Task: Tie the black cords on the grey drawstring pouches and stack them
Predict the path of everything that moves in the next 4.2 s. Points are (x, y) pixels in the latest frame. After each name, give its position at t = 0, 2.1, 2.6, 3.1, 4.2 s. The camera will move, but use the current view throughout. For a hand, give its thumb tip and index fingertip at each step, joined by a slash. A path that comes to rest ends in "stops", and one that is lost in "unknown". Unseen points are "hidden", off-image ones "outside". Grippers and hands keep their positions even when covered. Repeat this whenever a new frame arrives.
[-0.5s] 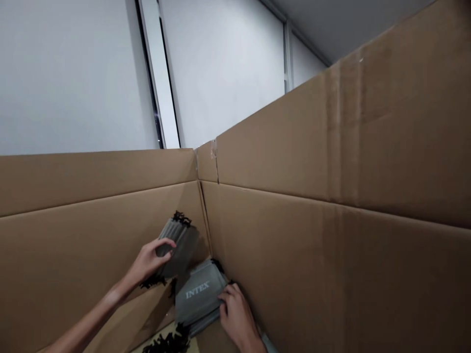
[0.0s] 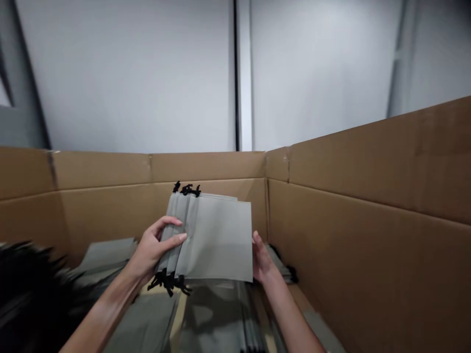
bunch of grey drawstring pouches with black cords: (208, 237) outside outside outside outside
left hand: (186, 235)/(178, 228) outside outside outside outside

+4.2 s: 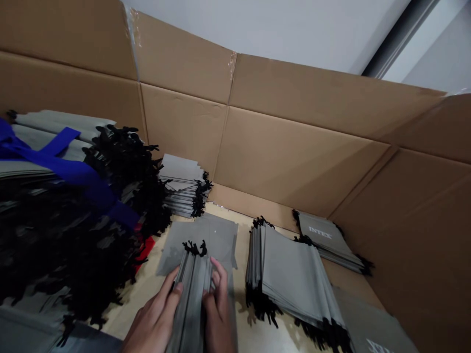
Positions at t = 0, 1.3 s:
right hand: (206, 288)/(204, 272) (202, 291)/(200, 287)

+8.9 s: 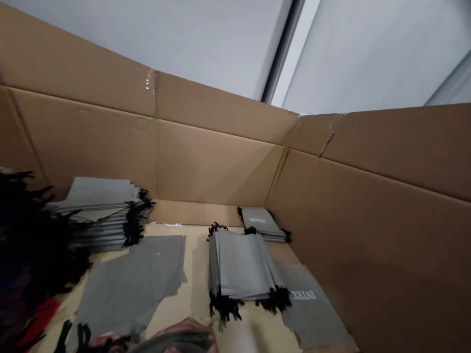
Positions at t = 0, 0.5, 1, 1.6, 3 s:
bunch of grey drawstring pouches with black cords: hidden (141, 338) outside outside (159, 346)

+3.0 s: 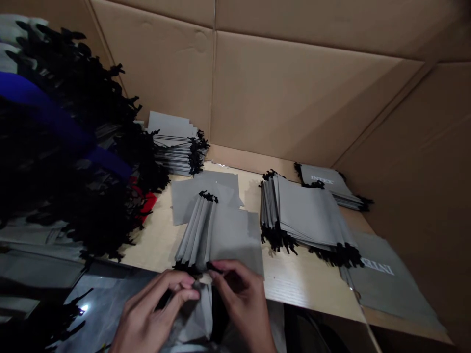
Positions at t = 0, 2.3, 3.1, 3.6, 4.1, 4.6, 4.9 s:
left hand: (192, 289)/(190, 289) (195, 272)/(196, 274) (193, 273)/(182, 287) (194, 273)/(185, 283) (198, 272)/(181, 282) (201, 270)/(183, 281) (204, 270)/(189, 276)
right hand: (212, 271)/(210, 268) (193, 281)/(200, 268) (207, 279)/(198, 273) (207, 277)/(196, 272) (209, 273)/(196, 271) (211, 272)/(199, 264) (213, 276)/(205, 270)

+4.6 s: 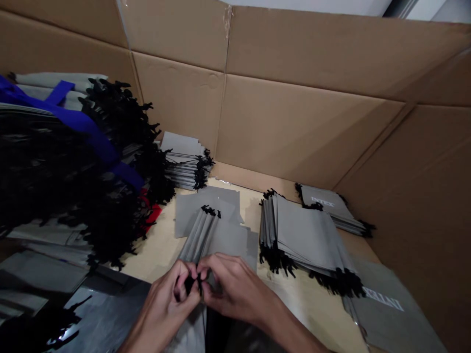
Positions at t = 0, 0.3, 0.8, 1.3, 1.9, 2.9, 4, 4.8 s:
bunch of grey drawstring pouches with black cords: (218, 245) (220, 246) (220, 245) (221, 244) (211, 260) (217, 253) (217, 250) (216, 258)
left hand: (198, 283)/(181, 293) (202, 283)/(186, 288) (198, 262)/(188, 276) (199, 272)/(194, 262) (189, 269)/(190, 254) (193, 257)/(195, 255) (181, 252)/(182, 243) (194, 288)/(194, 278)
right hand: (208, 288)/(197, 277) (209, 291)/(202, 284) (208, 278)/(210, 278) (206, 284)/(197, 277) (191, 263)/(190, 261) (202, 258)/(199, 261) (206, 255)/(205, 258) (211, 262)/(191, 241)

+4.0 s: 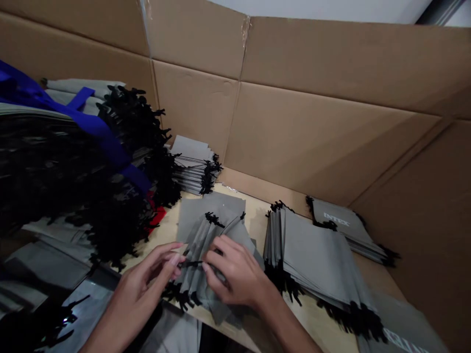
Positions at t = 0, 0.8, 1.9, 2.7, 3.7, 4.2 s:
left hand: (180, 261)/(182, 250) (190, 299)/(191, 288) (184, 295)/(184, 287) (179, 290)/(184, 282) (170, 287)/(175, 281) (180, 283)/(177, 277)
right hand: (205, 266)/(205, 269) (210, 274)/(192, 249) (215, 271)/(197, 251) (210, 269)/(193, 258) (204, 281)/(185, 265) (208, 281)/(191, 271)

